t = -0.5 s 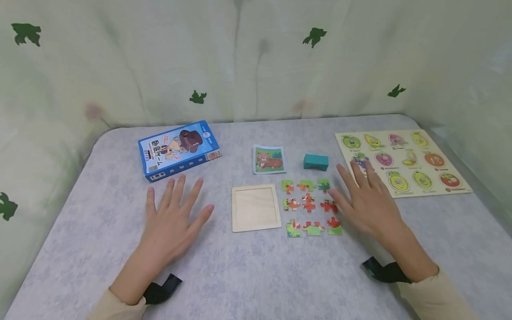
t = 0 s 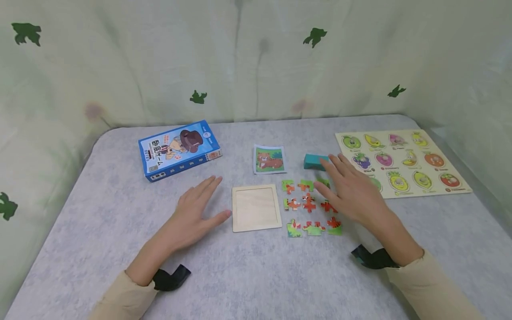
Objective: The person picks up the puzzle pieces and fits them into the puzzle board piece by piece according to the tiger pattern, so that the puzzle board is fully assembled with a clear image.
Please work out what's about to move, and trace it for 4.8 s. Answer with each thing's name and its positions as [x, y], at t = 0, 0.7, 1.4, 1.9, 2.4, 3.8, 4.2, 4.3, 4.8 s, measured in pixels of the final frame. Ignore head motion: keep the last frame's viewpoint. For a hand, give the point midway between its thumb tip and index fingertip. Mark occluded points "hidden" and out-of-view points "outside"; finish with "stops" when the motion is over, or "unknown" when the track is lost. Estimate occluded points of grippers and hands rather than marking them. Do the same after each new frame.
left hand: [218, 194] [231, 209] stops
right hand: [312, 174] [286, 174] [276, 185] [278, 189] [276, 188] [281, 187] [280, 184] [279, 184] [276, 182]

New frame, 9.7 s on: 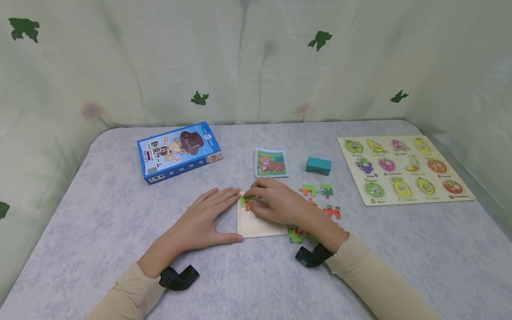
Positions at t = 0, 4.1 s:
right hand: [240, 202] [302, 190]

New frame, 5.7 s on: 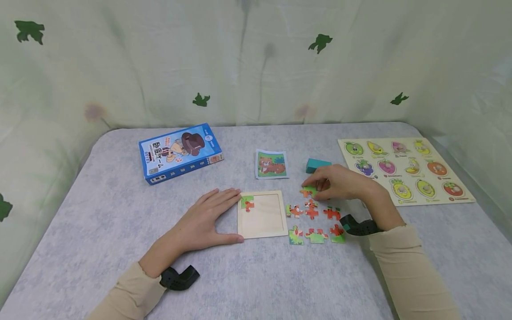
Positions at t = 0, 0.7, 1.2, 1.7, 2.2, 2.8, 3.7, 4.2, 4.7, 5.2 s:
green and orange edge puzzle piece: [309, 191] [307, 189] [304, 189] [301, 189] [294, 189] [286, 190] [275, 194] [270, 197] [264, 199] [261, 201]
right hand: [302, 194] [300, 192] [297, 190] [293, 191] [286, 192] [278, 192] [268, 196] [264, 198] [259, 199] [256, 202]

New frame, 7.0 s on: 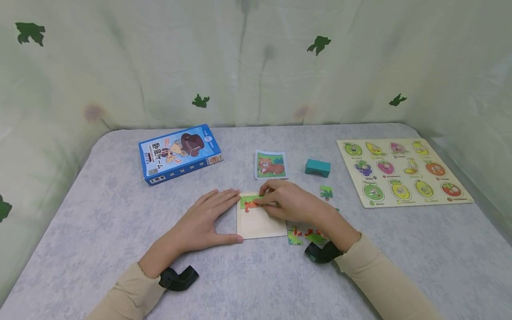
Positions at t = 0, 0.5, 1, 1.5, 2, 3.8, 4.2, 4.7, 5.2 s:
right hand: [251, 205] [254, 198] [262, 191] [271, 188] [284, 186] [310, 192] [312, 192] stops

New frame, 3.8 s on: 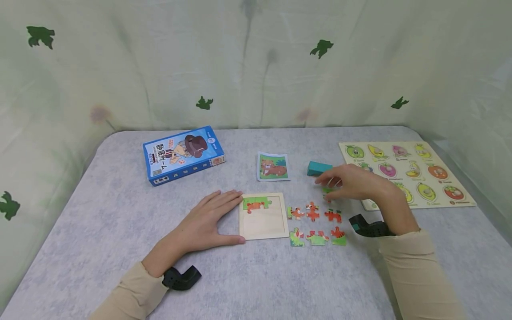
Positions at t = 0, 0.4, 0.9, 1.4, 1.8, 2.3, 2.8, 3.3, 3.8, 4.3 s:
green leafy corner puzzle piece: [328, 191] [328, 191] [328, 193] [327, 193] [327, 193] [328, 192] [325, 191] [322, 190] [318, 190] [312, 189]

